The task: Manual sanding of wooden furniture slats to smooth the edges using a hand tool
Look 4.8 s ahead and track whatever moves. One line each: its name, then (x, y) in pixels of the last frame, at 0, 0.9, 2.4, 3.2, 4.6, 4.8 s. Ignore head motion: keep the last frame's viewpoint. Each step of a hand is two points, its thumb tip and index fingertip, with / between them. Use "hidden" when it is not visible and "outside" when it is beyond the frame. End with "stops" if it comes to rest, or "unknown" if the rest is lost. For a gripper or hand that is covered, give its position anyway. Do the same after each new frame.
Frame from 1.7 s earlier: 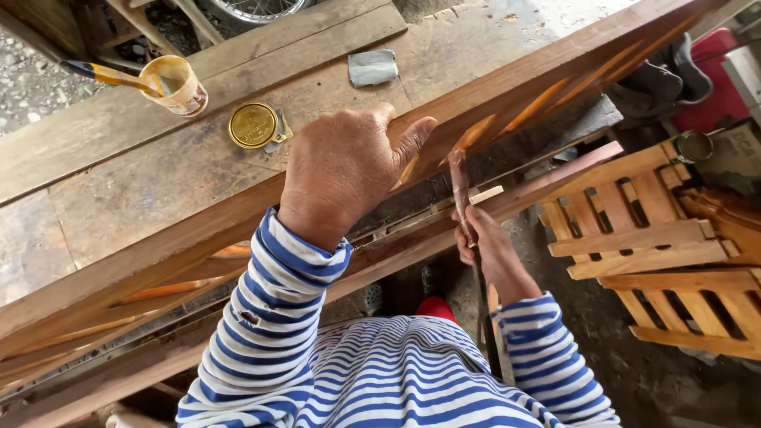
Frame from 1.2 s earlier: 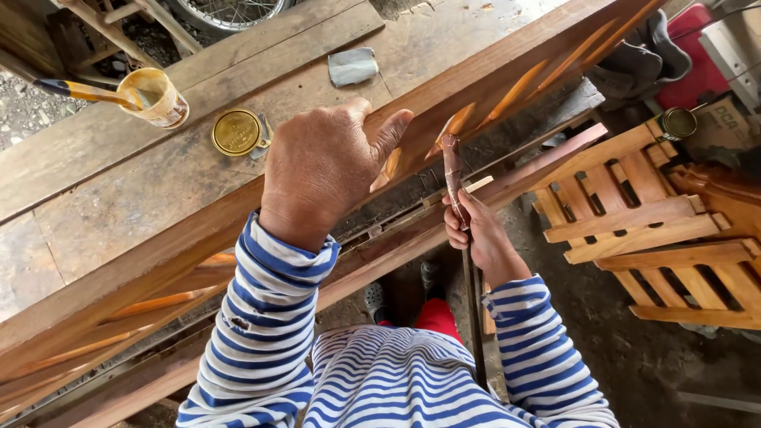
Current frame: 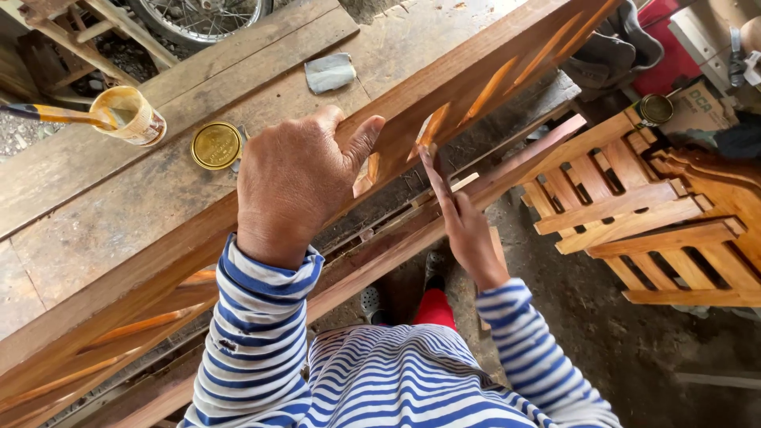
metal file wrapped in sandpaper: (447, 200) (419, 153) (411, 157) (411, 156) (418, 153) (420, 149)
long varnished wooden panel with slots: (363, 176) (346, 164) (346, 172) stops
left hand: (382, 125)/(330, 141) (369, 116)/(326, 140) (370, 153)/(332, 142) (381, 148)/(331, 141) (386, 140)/(327, 138) (393, 142)/(327, 147)
right hand: (443, 195)/(432, 165) (412, 149)/(418, 165) (411, 157)/(405, 172) (405, 145)/(406, 177) (414, 157)/(418, 178) (416, 151)/(427, 151)

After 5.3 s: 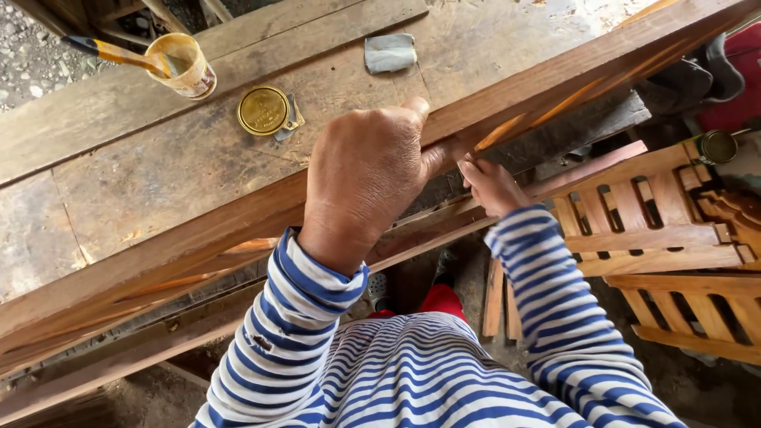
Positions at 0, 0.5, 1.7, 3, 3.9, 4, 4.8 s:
metal file wrapped in sandpaper: (468, 160) (478, 154) (535, 127) (526, 137) (530, 144) (531, 143) (560, 148)
long varnished wooden panel with slots: (426, 166) (429, 169) (506, 143) (493, 136) (488, 119) (489, 122) (485, 141)
left hand: (459, 152)/(411, 135) (447, 152)/(411, 135) (449, 96)/(393, 149) (460, 94)/(402, 143) (447, 72)/(394, 117) (447, 75)/(392, 126) (475, 134)/(399, 144)
right hand: (460, 162)/(468, 188) (471, 160)/(479, 157) (534, 130)/(535, 140) (524, 144)/(527, 160) (528, 153)/(535, 167) (532, 149)/(540, 163) (563, 154)/(549, 175)

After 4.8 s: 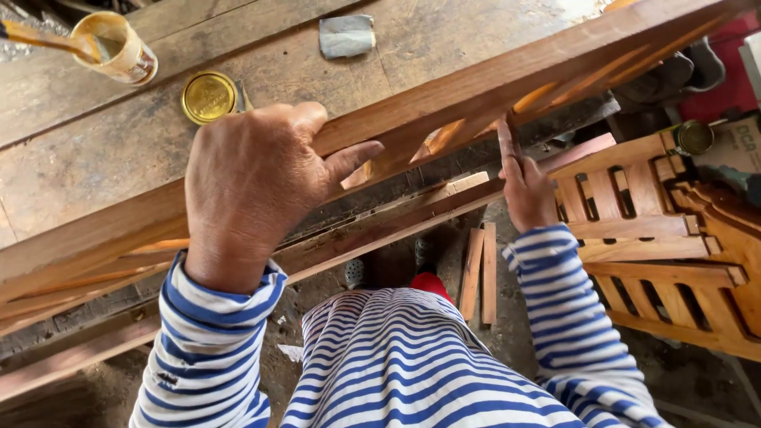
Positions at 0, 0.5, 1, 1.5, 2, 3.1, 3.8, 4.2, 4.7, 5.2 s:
metal file wrapped in sandpaper: (509, 149) (485, 140) (553, 177) (555, 104) (554, 133) (585, 205) (536, 26) outside outside outside
long varnished wooden panel with slots: (392, 157) (393, 160) (411, 146) (449, 130) (443, 134) (417, 155) (398, 192) (439, 184) stops
left hand: (381, 149)/(299, 159) (384, 153)/(300, 165) (377, 142)/(288, 158) (370, 129)/(278, 159) (372, 136)/(283, 165) (395, 155)/(312, 165) (383, 103)/(362, 124) (622, 157)/(539, 141) (575, 112)/(568, 77) (537, 39)/outside
right hand: (511, 156)/(499, 176) (477, 140)/(488, 151) (554, 192)/(539, 203) (557, 104)/(554, 110) (547, 113)/(547, 139) (589, 213)/(567, 233) outside outside outside outside

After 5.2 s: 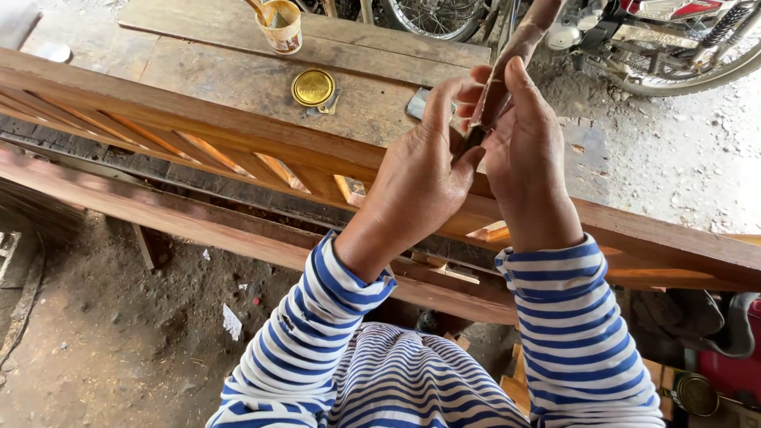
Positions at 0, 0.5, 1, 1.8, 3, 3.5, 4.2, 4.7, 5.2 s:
metal file wrapped in sandpaper: (493, 95) (498, 57) (412, 93) (388, 289) (419, 222) (421, 215) (428, 230) (416, 227) (424, 244)
long varnished wooden panel with slots: (363, 190) (363, 190) (363, 190) (388, 206) (438, 220) stops
left hand: (480, 153)/(475, 81) (481, 126)/(490, 52) (391, 181)/(383, 121) (377, 335)/(370, 304) (416, 238)/(419, 208) (418, 233)/(418, 206) (416, 261)/(434, 226) (416, 243)/(412, 219) (421, 253)/(427, 238)
right hand: (516, 68)/(476, 76) (456, 98)/(454, 69) (397, 131)/(425, 164) (498, 219)/(542, 198) (494, 223)/(557, 214) (499, 220)/(561, 208) (498, 223)/(559, 207) stops

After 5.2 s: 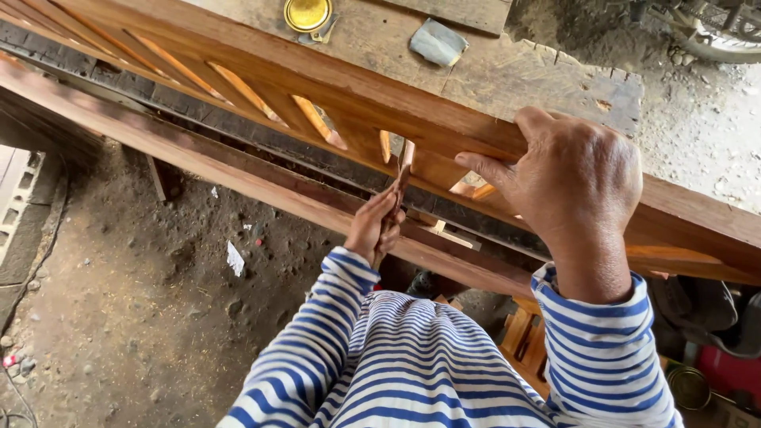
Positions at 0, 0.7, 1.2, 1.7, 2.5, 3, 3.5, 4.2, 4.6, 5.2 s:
metal file wrapped in sandpaper: (397, 190) (391, 191) (417, 252) (465, 184) (465, 193) (464, 189) (465, 183) (457, 189) (462, 196) (457, 187)
long varnished wooden panel with slots: (397, 151) (400, 150) (402, 152) (404, 150) (412, 150) (409, 150) (411, 146) (404, 146) stops
left hand: (392, 198)/(403, 184) (378, 226)/(376, 202) (395, 291)/(397, 264) (454, 198)/(463, 174) (461, 209)/(461, 183) (459, 208)/(466, 179) (463, 203)/(469, 172) (442, 216)/(455, 184) (454, 200)/(466, 203) (448, 211)/(455, 183)
right hand: (459, 157)/(531, 148) (545, 188)/(610, 151) (580, 196)/(673, 210) (573, 192)/(672, 212) (572, 195)/(668, 211) (573, 196)/(666, 206) (574, 191)/(671, 207) stops

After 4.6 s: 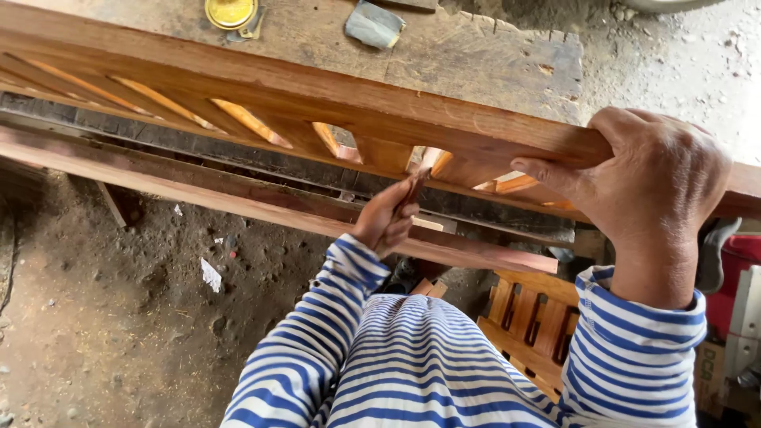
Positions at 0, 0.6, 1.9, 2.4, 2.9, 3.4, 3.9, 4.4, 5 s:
metal file wrapped in sandpaper: (415, 184) (410, 176) (417, 173) (412, 181) (376, 231) (338, 213) (328, 197) (353, 168) (356, 165)
left hand: (407, 190)/(420, 191) (405, 201)/(408, 172) (416, 198)/(416, 168) (404, 211)/(411, 179) (357, 260)/(365, 234) (326, 255)/(322, 229) (317, 229)/(322, 201) (359, 198)/(346, 172) (360, 190)/(349, 166)
right hand: (516, 165)/(607, 174) (512, 163)/(604, 169) (517, 155)/(602, 159) (519, 158)/(606, 158) (522, 153)/(609, 156) (525, 156)/(609, 160) (526, 161)/(606, 157) (526, 160)/(599, 161) (525, 155)/(596, 159)

